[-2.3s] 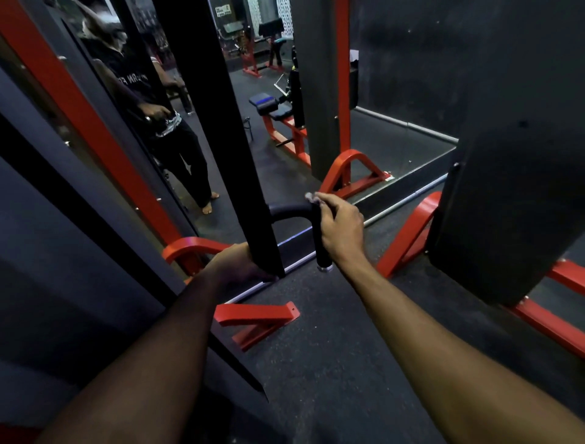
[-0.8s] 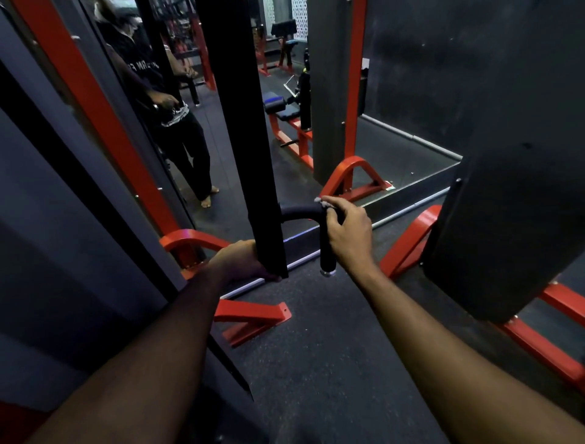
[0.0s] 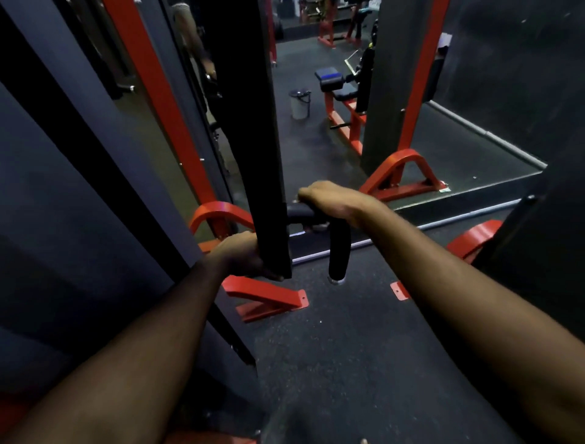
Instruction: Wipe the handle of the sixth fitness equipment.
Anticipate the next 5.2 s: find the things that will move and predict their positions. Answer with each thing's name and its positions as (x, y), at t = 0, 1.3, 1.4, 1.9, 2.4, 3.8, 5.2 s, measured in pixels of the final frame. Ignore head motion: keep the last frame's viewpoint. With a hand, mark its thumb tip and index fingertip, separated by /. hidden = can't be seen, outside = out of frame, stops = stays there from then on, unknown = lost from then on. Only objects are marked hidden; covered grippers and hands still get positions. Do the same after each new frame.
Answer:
crumpled grey wet wipe: hidden (303, 217) (304, 219) (335, 242) hidden (313, 269) hidden
left hand: (277, 274)/(273, 261) (288, 258)/(272, 236) (288, 257)/(274, 236) (292, 271)/(271, 243) (296, 300)/(265, 269) (274, 352)/(258, 313) (276, 342)/(252, 293)
right hand: (302, 198)/(303, 219) (287, 170)/(298, 209) (286, 179)/(300, 208) (330, 195)/(323, 230) (352, 253)/(346, 264) (337, 284)/(316, 269) (344, 365)/(325, 349)

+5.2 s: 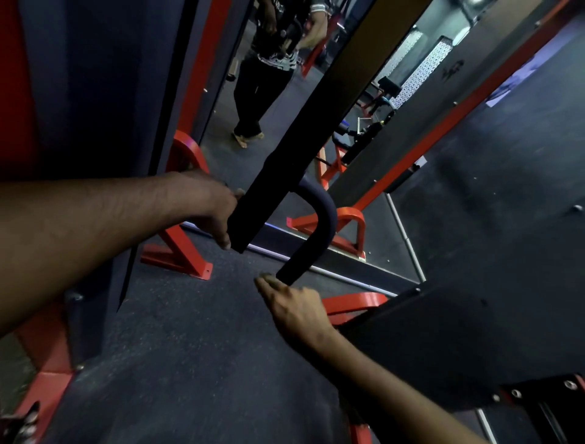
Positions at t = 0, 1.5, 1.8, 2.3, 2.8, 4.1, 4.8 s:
crumpled grey wet wipe: hidden hidden (357, 210) (316, 259) hidden (310, 181) (301, 209)
left hand: (233, 245)/(231, 201) (233, 249)/(229, 204) (234, 249)/(238, 198) (233, 245)/(232, 197) (233, 246)/(231, 201) (233, 242)/(245, 192) (234, 239)/(245, 193)
right hand: (274, 294)/(261, 278) (284, 284)/(265, 270) (358, 226)/(367, 202) (317, 272)/(325, 252) (327, 243)/(320, 236) (314, 188)/(297, 186) (307, 156)/(291, 170)

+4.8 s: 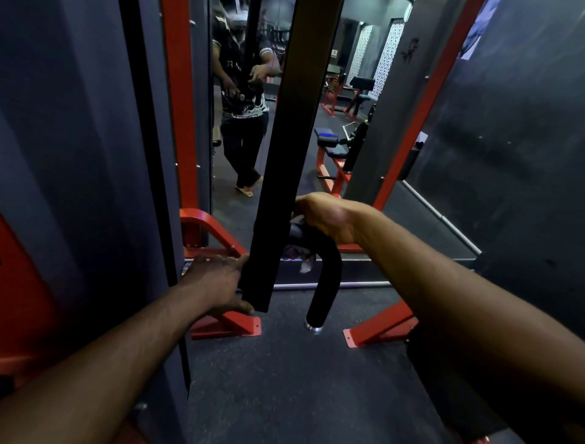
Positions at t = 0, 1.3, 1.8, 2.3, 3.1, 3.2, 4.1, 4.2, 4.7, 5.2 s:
crumpled grey wet wipe: (303, 260) (325, 284) (320, 298) (298, 333) (334, 240) (341, 251) (325, 236) (324, 234) (315, 227) (325, 234)
right hand: (290, 210)/(281, 228) (327, 219)/(307, 251) (349, 239)/(322, 280) (328, 293)/(310, 316) (339, 287)/(333, 253) (338, 304)/(337, 264) (335, 303)/(327, 289) (330, 309)/(320, 298) (318, 228)/(303, 226) (327, 240)/(314, 237)

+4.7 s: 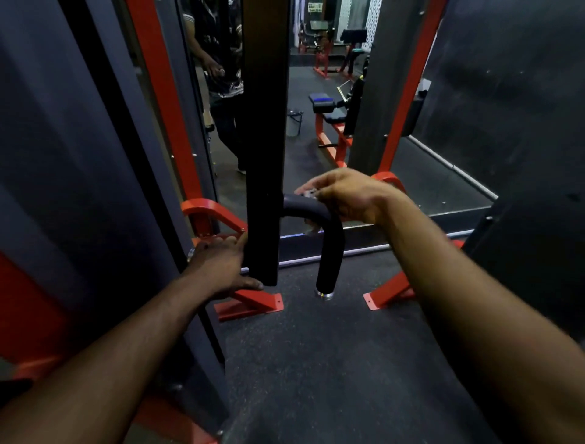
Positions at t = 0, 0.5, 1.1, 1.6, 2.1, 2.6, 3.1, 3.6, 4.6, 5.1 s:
crumpled grey wet wipe: (311, 196) (322, 202) (286, 332) hidden hidden hidden hidden hidden (224, 254) (223, 254)
left hand: (264, 283)/(252, 229) (266, 286)/(253, 236) (210, 259)/(230, 233) (208, 256)/(218, 233) (201, 249)/(212, 242) (203, 244)/(207, 238) (197, 238)/(205, 232) (198, 241)/(214, 240) (207, 230)/(214, 226) (207, 232)/(215, 225)
right hand: (314, 197)/(299, 197) (325, 208)/(311, 207) (295, 330)/(284, 326) (216, 237)/(208, 229) (210, 234)/(202, 229) (225, 223)/(231, 223) (228, 229)/(225, 224) (211, 231)/(217, 228) (222, 252)/(221, 239) (218, 251)/(220, 240)

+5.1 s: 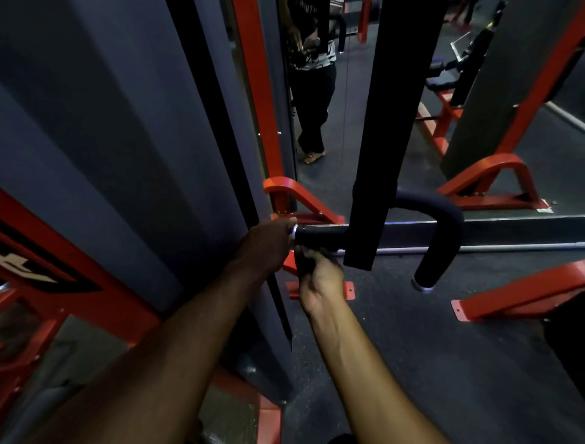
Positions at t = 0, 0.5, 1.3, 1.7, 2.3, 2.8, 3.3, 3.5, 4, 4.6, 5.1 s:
crumpled grey wet wipe: (305, 256) (285, 230) (287, 227) (288, 225) hidden hidden hidden hidden (318, 269) (300, 243) (301, 205)
left hand: (292, 232)/(300, 224) (291, 232)/(299, 237) (280, 238)/(283, 237) (284, 235)/(292, 235) (287, 234)/(290, 241) (290, 238)/(292, 243) (292, 236)/(295, 237) (290, 238)/(293, 238) (289, 237)/(291, 234) (291, 240)/(296, 240) (285, 241)/(299, 239)
right hand: (301, 253)/(303, 240) (292, 239)/(298, 221) (272, 216)/(281, 230) (288, 233)/(294, 229) (296, 223)/(308, 215) (302, 218)/(306, 226) (291, 214)/(306, 223) (308, 226)/(315, 217) (330, 266)/(318, 255) (291, 245)/(293, 230) (304, 217)/(299, 205)

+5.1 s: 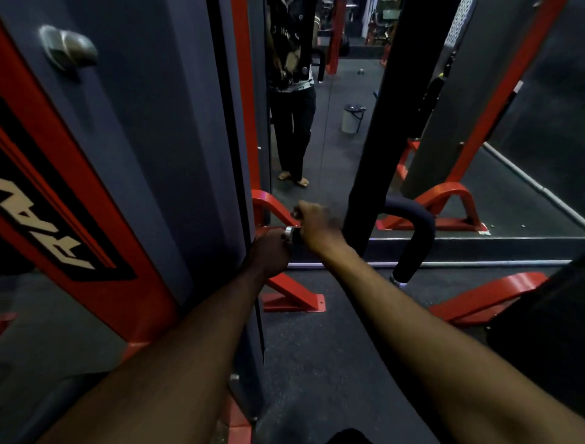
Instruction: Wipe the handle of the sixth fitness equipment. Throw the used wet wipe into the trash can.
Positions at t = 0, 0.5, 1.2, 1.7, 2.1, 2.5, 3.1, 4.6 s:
crumpled grey wet wipe: (297, 213) (367, 261) outside hidden hidden hidden hidden hidden
left hand: (282, 246)/(294, 245) (284, 251)/(290, 246) (580, 431)/outside unknown
right hand: (300, 224)/(295, 214) (302, 275)/(287, 258) outside unknown

